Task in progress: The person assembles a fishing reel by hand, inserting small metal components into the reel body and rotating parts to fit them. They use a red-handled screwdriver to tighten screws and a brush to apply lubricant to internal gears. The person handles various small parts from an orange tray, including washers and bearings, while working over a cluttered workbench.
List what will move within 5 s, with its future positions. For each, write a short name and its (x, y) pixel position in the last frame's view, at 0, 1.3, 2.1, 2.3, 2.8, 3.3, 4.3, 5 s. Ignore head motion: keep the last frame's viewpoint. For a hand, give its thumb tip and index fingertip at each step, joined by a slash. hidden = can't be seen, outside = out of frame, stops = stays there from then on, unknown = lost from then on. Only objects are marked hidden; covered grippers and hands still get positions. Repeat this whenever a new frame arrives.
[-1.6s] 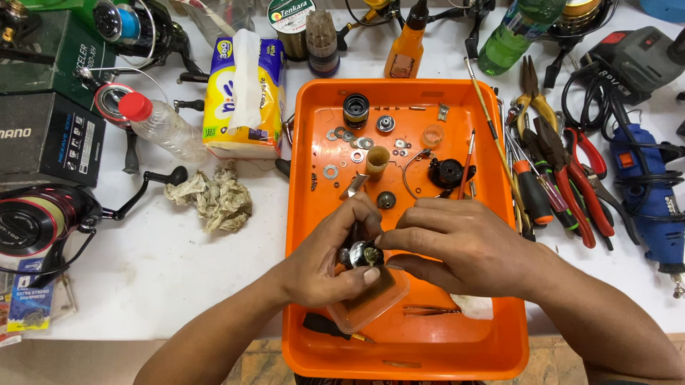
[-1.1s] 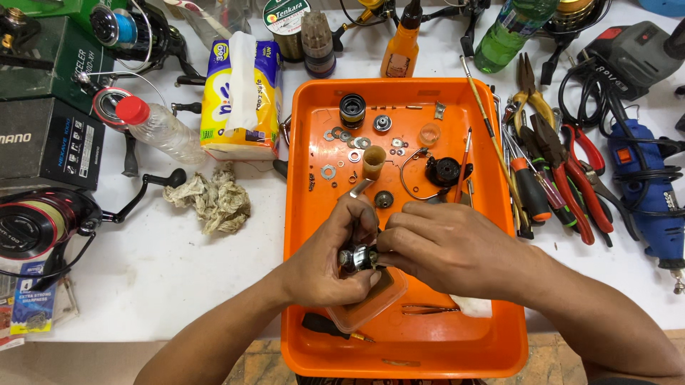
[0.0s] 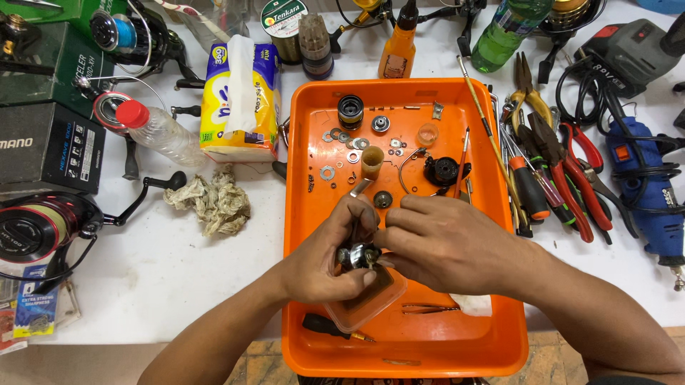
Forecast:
left hand: (367, 274)/(366, 235) (359, 269)/(369, 231) (367, 270)/(377, 221) (371, 274)/(377, 226) (371, 270)/(376, 223) (368, 271)/(372, 226) (363, 265)/(371, 217) (363, 266)/(371, 218)

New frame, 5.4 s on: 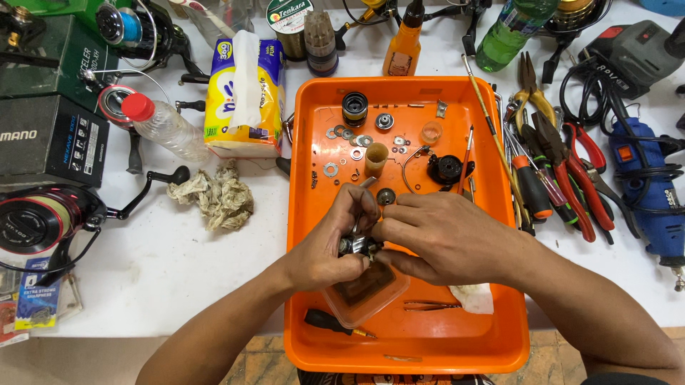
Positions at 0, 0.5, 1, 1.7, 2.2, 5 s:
fishing reel body: (360, 245) (359, 244) (359, 244) (359, 228) (357, 223) (340, 220)
left hand: (367, 261)/(373, 214) (367, 258)/(373, 209) (368, 261)/(375, 212) (377, 252)/(363, 204) (370, 244)/(349, 197) (344, 236)/(337, 195)
right hand: (380, 252)/(379, 238) (382, 250)/(382, 237) (381, 242)/(379, 238) (386, 235)/(373, 224) (380, 235)/(365, 226) unknown

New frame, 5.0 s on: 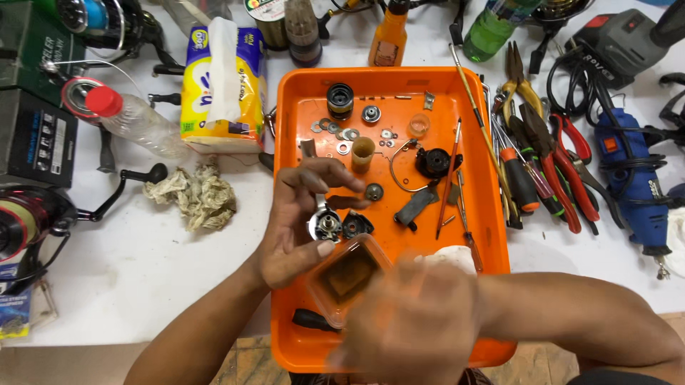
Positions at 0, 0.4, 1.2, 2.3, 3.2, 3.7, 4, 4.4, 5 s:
fishing reel body: (325, 224) (348, 233) (363, 224) (266, 184) (275, 181) (296, 187) (291, 187) (288, 186) (264, 177)
clear plastic tub of oil: (347, 277) (347, 277) (347, 277) (347, 277) (347, 277) (347, 277) (353, 301) (358, 305) (361, 306)
left hand: (329, 240)/(321, 196) (355, 250)/(343, 176) (362, 250)/(351, 156) (247, 143)/(263, 147) (249, 145)/(264, 144) (275, 151)/(288, 154) (270, 152)/(285, 155) (265, 150)/(281, 154) (238, 135)/(255, 144)

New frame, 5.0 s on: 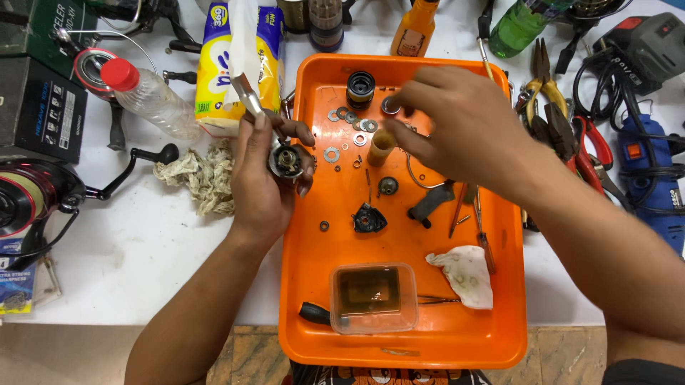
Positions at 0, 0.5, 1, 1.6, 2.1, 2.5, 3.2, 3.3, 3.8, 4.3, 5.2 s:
fishing reel body: (286, 161) (282, 163) (282, 167) (285, 166) (295, 174) (315, 202) (313, 202) (310, 196) (318, 202) (310, 199) (331, 219)
small white ring part: (360, 139) hidden hidden hidden hidden (349, 154) (336, 155) (329, 145) (339, 155) (331, 149) (360, 181)
red-handled brush: (460, 203) (460, 203) (460, 203) (460, 203) (460, 203) (460, 203) (460, 203) (460, 203) (460, 203) (484, 171) (527, 232)
left hand: (263, 116)/(279, 127) (259, 117)/(272, 111) (262, 118)/(278, 111) (274, 117)/(280, 124) (296, 129)/(300, 133) (336, 162)/(353, 149) (331, 160)/(353, 146) (322, 153)/(345, 141) (332, 160)/(360, 150) (324, 156)/(351, 147) (355, 190)/(381, 180)
right hand: (386, 124)/(395, 115) (357, 141)/(355, 132) (358, 139)/(358, 134) (359, 141)/(353, 133) (322, 121)/(320, 113) (360, 149)/(373, 162) (400, 165)/(409, 164) (429, 151)/(428, 148) (479, 184)/(464, 173) (490, 180)/(479, 175) (475, 226)/(459, 205)

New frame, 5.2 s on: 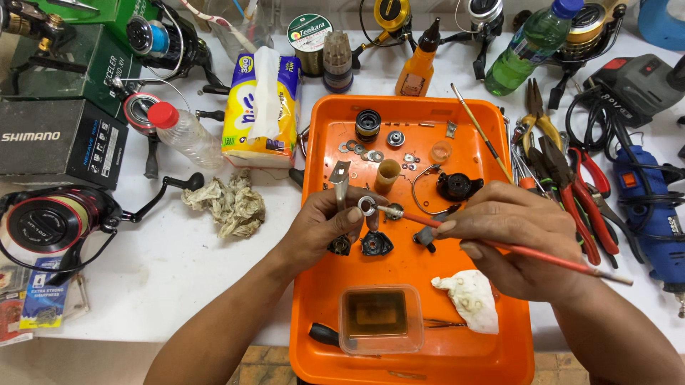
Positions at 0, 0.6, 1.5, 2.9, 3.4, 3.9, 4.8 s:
fishing reel body: (339, 240) (346, 239) (353, 244) (348, 254) (327, 222) (328, 226) (340, 243)
small white ring part: (366, 205) (372, 204) (376, 213) (379, 239) (346, 183) (349, 186) (369, 212)
red-handled brush: (503, 245) (465, 279) (478, 288) (519, 283) (448, 144) (390, 116) (526, 212)
left hand: (361, 212)/(384, 205) (372, 216)/(382, 196) (376, 223)/(389, 205) (380, 250)/(393, 233) (343, 189)/(357, 179) (346, 190)/(357, 183) (368, 225)/(380, 200)
right hand: (465, 243)/(452, 225) (437, 272)/(421, 247) (439, 272)/(432, 252) (478, 279)/(457, 263) (426, 149)/(428, 150) (383, 136)/(392, 140) (477, 210)/(463, 199)

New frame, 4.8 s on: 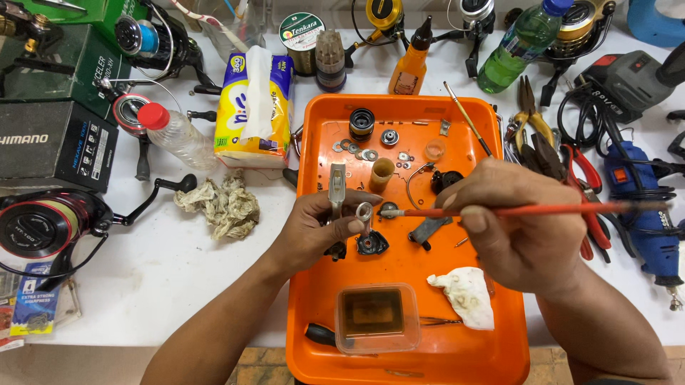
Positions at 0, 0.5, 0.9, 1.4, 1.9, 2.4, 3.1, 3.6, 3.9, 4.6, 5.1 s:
fishing reel body: (336, 244) (343, 243) (343, 242) (338, 247) (333, 240) (322, 230) (318, 225) (315, 224) (297, 221) (320, 238) (330, 246)
small white ring part: (364, 212) (367, 212) (366, 209) (364, 217) (352, 199) (339, 184) (333, 180) (329, 176) (309, 172) (344, 200) (356, 214)
red-handled brush: (519, 211) (477, 254) (462, 286) (499, 209) (452, 277) (511, 197) (468, 206) (458, 189) stops
small metal bearing: (328, 249) (328, 249) (328, 249) (328, 249) (328, 249) (328, 249) (328, 249) (328, 249) (332, 242) (350, 213) (347, 218)
left hand: (363, 225)/(376, 200) (368, 227)/(377, 202) (368, 224)/(376, 199) (362, 228)/(372, 213) (348, 207)/(370, 193) (334, 193)/(353, 177) (330, 184)/(345, 172) (324, 181)/(341, 171) (303, 176)/(323, 164) (337, 206)/(358, 193) (354, 225)/(364, 214)
right hand: (472, 209)/(457, 198) (431, 243)/(423, 226) (420, 263)/(416, 244) (454, 213)/(435, 203) (418, 267)/(410, 240) (500, 193)/(480, 176) (467, 218)/(461, 201) (393, 236)/(393, 229) (327, 245)/(330, 240) (350, 220)/(360, 202) (354, 221)/(356, 210)

